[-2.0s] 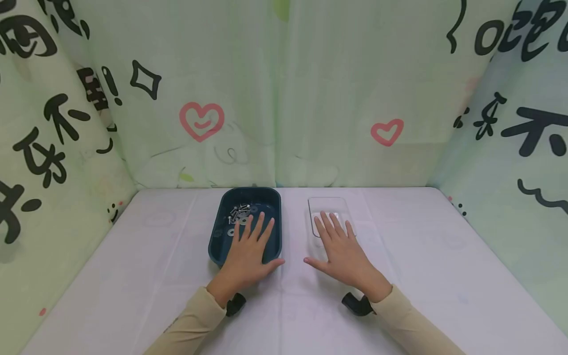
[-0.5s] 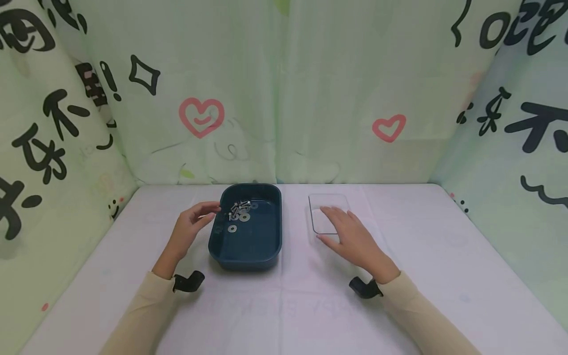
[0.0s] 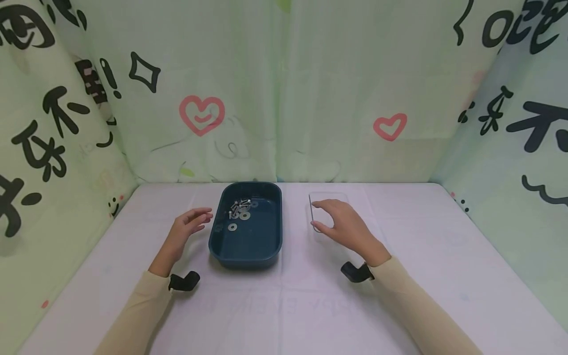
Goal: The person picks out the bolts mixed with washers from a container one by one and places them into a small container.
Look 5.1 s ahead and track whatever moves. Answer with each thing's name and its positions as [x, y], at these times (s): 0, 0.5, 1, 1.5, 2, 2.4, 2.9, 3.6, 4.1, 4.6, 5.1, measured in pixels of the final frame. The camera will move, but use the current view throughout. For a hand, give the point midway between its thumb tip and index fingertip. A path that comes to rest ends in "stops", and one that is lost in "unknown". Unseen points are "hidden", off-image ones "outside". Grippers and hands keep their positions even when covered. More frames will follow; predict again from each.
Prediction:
left hand: [218, 211] [221, 215] [223, 218] [225, 222] stops
right hand: [319, 213] [308, 202] [295, 191] [280, 184] [262, 178] [251, 180] [242, 187] [241, 199] [239, 207] [239, 212] [240, 220]

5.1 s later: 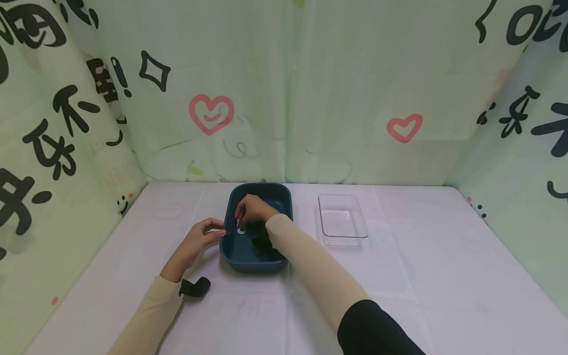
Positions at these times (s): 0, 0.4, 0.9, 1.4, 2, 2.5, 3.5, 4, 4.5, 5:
short silver bolt: [238, 223] [238, 225] [237, 227] [238, 225] [241, 216] [240, 209] [264, 197] [298, 193] [327, 193] [339, 201]
right hand: [247, 222] [247, 224] [248, 225] [248, 224] [251, 215] [250, 209] [274, 195] [306, 192] [332, 192] [345, 200]

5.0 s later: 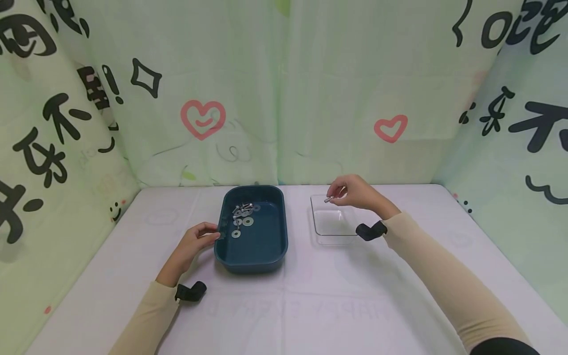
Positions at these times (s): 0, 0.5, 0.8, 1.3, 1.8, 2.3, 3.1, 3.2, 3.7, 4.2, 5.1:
short silver bolt: [328, 199] [335, 205] [336, 206] [320, 221] stops
right hand: [336, 200] [342, 205] [343, 205] [341, 202] [338, 199] [329, 192] [299, 174] [294, 173] [270, 176] [251, 189] [242, 209]

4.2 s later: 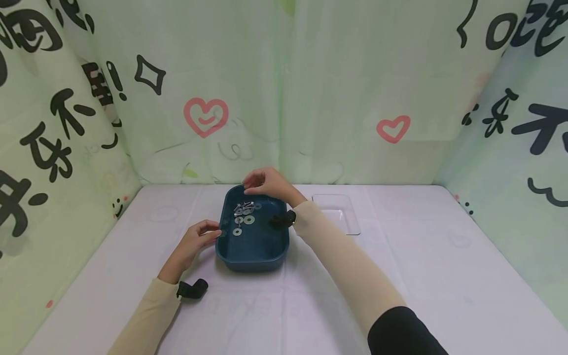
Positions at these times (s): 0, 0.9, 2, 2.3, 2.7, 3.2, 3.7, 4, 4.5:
right hand: [253, 188] [243, 207] [244, 216] [245, 217] [248, 218] [250, 222] [250, 222] [248, 220] [247, 214]

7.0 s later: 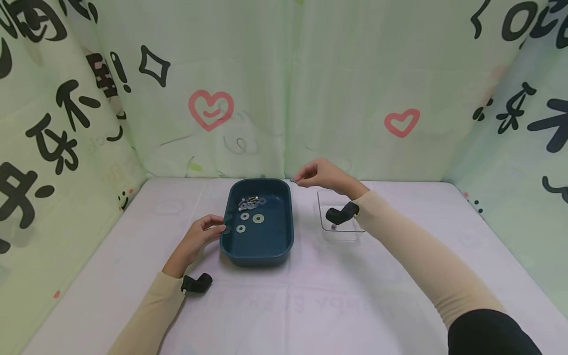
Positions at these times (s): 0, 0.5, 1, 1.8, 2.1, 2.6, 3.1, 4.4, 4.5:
thin silver bolt: [294, 180] [320, 184] [336, 189] [343, 195] [344, 195] [343, 222] stops
right hand: [304, 184] [330, 187] [344, 192] [353, 196] [353, 197] [352, 195] [351, 193] [312, 177] [308, 177]

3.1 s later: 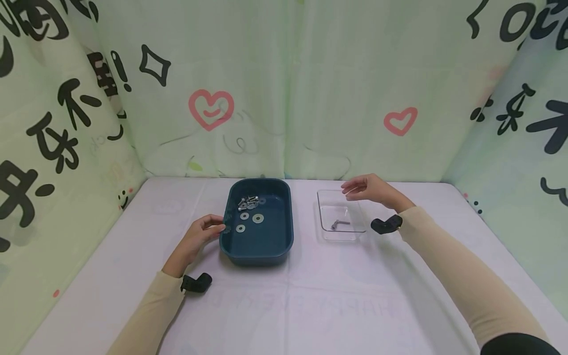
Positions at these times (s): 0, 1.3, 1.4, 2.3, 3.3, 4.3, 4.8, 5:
right hand: [350, 194] [312, 177] [308, 177] [265, 180] [251, 196] [251, 203] [251, 207] [251, 208]

